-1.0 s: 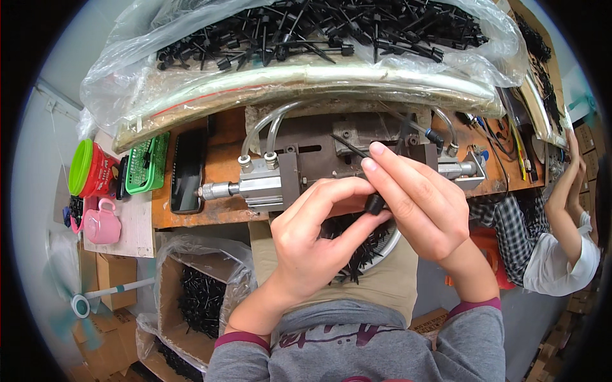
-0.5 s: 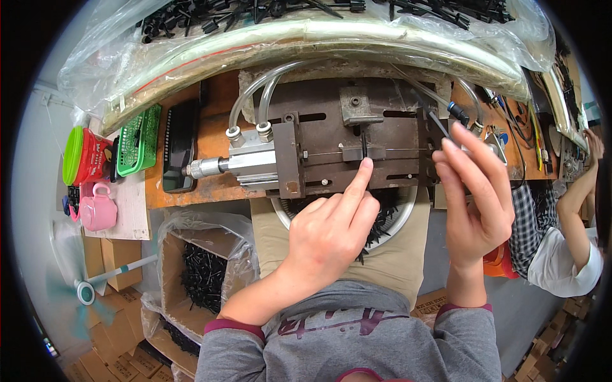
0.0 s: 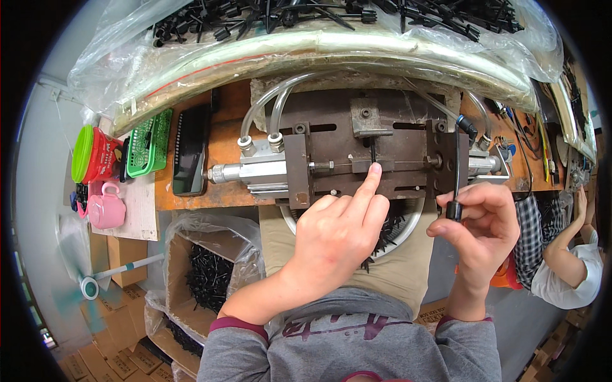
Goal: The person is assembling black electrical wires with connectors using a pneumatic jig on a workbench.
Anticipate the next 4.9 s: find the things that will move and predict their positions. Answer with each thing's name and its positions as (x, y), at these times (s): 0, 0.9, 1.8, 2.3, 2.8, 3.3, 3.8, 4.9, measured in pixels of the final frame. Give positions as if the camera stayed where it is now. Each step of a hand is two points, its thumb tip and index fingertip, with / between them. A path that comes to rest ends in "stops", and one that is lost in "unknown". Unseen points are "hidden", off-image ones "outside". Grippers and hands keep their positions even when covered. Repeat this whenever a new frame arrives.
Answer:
black wire with connector: (456, 183) (375, 160) hidden hidden hidden hidden hidden hidden
black wire with connector: hidden (366, 16) (374, 163) (374, 154) (382, 193) hidden hidden hidden
bunch of black wires with connectors: hidden hidden (446, 24) (484, 23) (526, 28) (428, 201) (457, 202) (427, 227)
black wire with connector: hidden hidden hidden hidden hidden (391, 204) (375, 156) hidden
left hand: (373, 217)/(370, 209) (336, 16)/(348, 7) (372, 221)/(372, 205) (372, 215)/(371, 202) (386, 249)/(385, 223) (378, 251)/(389, 222) (370, 217)/(377, 197) (383, 281)/(402, 250)
right hand: (431, 223)/(456, 195) (371, 218)/(384, 192) (462, 35)/(445, 10) (471, 34)/(475, 26) (532, 21)/(514, 13) (415, 211)/(414, 179) (458, 185)/(450, 186) (424, 207)/(415, 214)

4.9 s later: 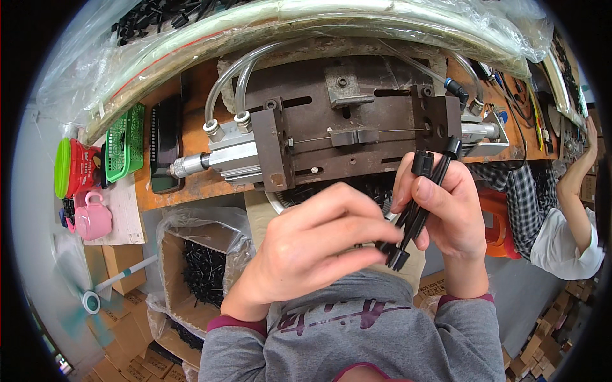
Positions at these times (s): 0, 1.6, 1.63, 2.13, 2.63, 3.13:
bunch of black wires with connectors: (421, 202) (481, 186) (479, 187) (427, 255) (455, 223) (454, 188)
black wire with connector: hidden hidden hidden (402, 188) (358, 147) (356, 128)
left hand: (376, 265)/(394, 229) (359, 205)/(358, 185) (359, 203)/(358, 183) (389, 240)/(388, 201) (355, 210)/(362, 185) (357, 196)/(359, 173)
right hand: (415, 179)/(406, 187) (444, 164)/(455, 144) (437, 167)/(451, 146) (399, 219)/(399, 186) (432, 179)/(422, 159) (428, 229)/(460, 156)

